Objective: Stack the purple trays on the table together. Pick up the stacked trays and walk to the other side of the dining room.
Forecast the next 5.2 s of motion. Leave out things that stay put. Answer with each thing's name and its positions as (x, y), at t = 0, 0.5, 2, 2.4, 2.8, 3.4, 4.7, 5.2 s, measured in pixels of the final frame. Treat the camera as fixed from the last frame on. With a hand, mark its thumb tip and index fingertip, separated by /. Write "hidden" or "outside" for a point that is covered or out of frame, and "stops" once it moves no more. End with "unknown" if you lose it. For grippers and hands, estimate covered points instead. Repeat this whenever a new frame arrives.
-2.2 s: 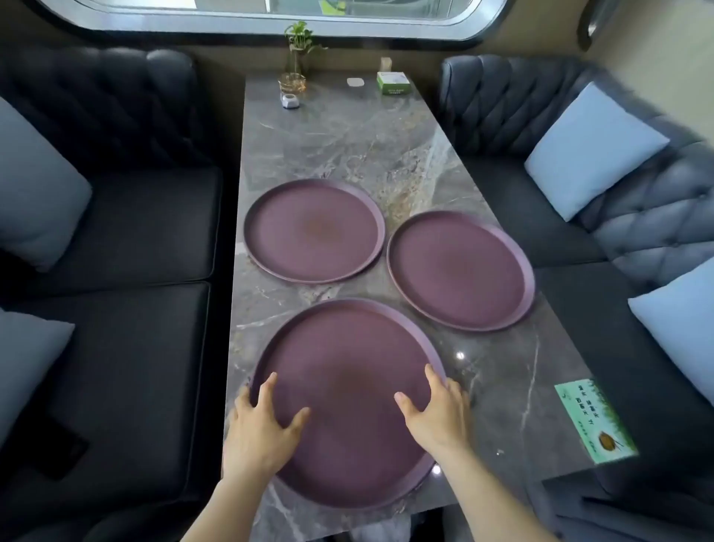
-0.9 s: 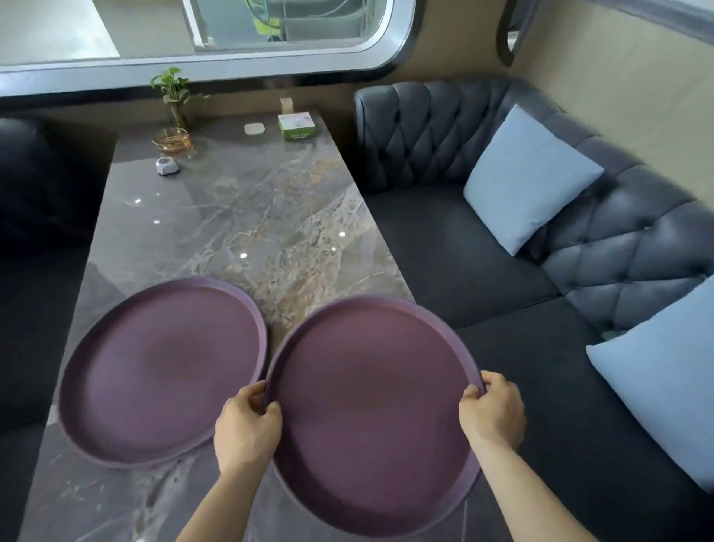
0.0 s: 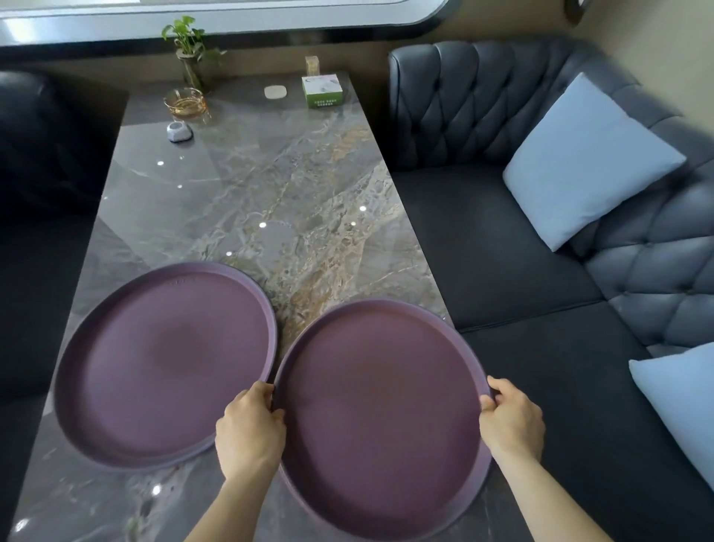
round purple tray: (382, 418) (357, 419) (357, 419) (357, 419) hidden hidden hidden hidden
round purple tray: (166, 363) (166, 363) (196, 331) (335, 365) (383, 417) (381, 426) (380, 422) (370, 422)
left hand: (274, 415)/(272, 391) (171, 385)/(158, 375) (92, 338)/(83, 329) (232, 344)/(219, 323) (276, 411)/(280, 379) (269, 417)/(275, 388) (274, 406)/(268, 392) (281, 398)/(253, 395)
right hand: (490, 399)/(491, 379) (339, 343)/(335, 326) (310, 289)/(319, 286) (452, 348)/(458, 350) (496, 408)/(500, 404) (490, 416)/(490, 411) (485, 415)/(497, 405) (467, 389)/(487, 385)

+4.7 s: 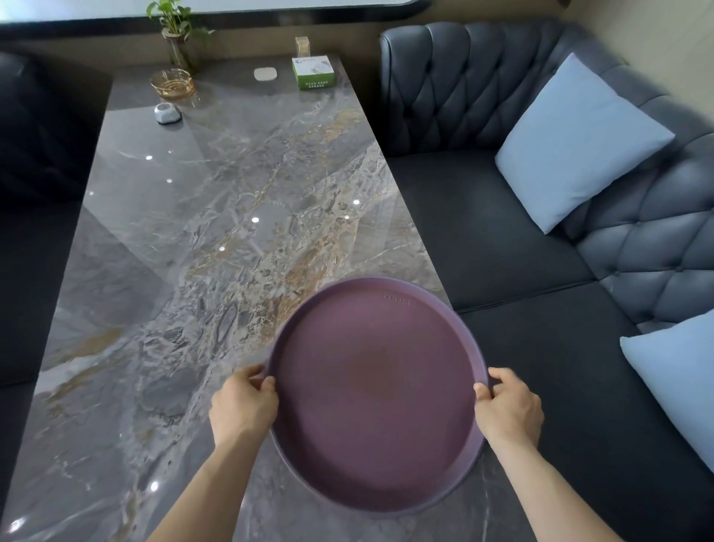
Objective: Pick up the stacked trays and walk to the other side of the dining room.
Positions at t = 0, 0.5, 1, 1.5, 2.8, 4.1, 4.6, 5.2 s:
round purple tray: (377, 393) (368, 391) (279, 337) (101, 406) hidden hidden hidden hidden
left hand: (270, 379)/(264, 366) (277, 370)/(249, 368) (107, 319)/(59, 274) outside unknown
right hand: (482, 385)/(494, 375) (464, 356)/(483, 354) (424, 259)/(471, 228) (468, 251)/(559, 190) unknown

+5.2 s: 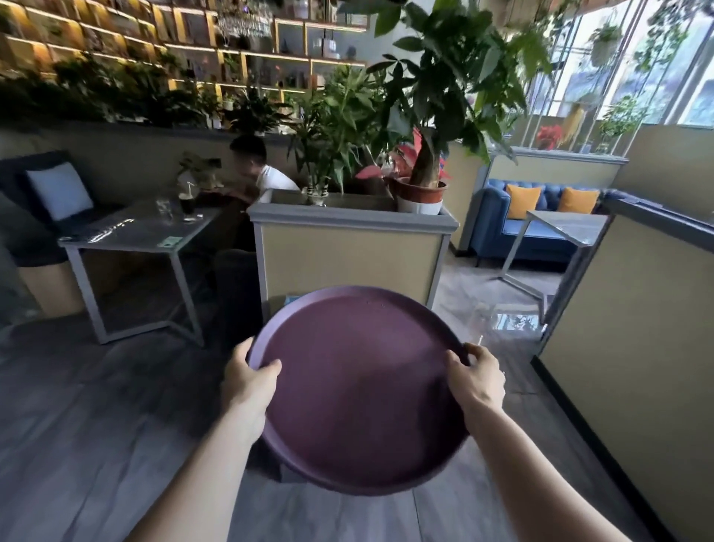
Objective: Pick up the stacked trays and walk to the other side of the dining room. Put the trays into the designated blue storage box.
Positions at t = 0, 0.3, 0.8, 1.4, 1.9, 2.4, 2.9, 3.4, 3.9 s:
round purple tray: (359, 389) (369, 325) (367, 308) (360, 339) (359, 346) stops
left hand: (279, 359)/(256, 335) (312, 305)/(295, 290) (323, 297)/(315, 299) (319, 333)/(310, 334) (316, 343)/(311, 344) (315, 344)/(305, 341) (315, 346)/(306, 344) (316, 346)/(308, 344) (317, 345)/(301, 335)
right hand: (451, 353)/(463, 346) (434, 300)/(442, 299) (417, 293)/(420, 292) (406, 330)/(405, 326) (404, 336)/(406, 332) stops

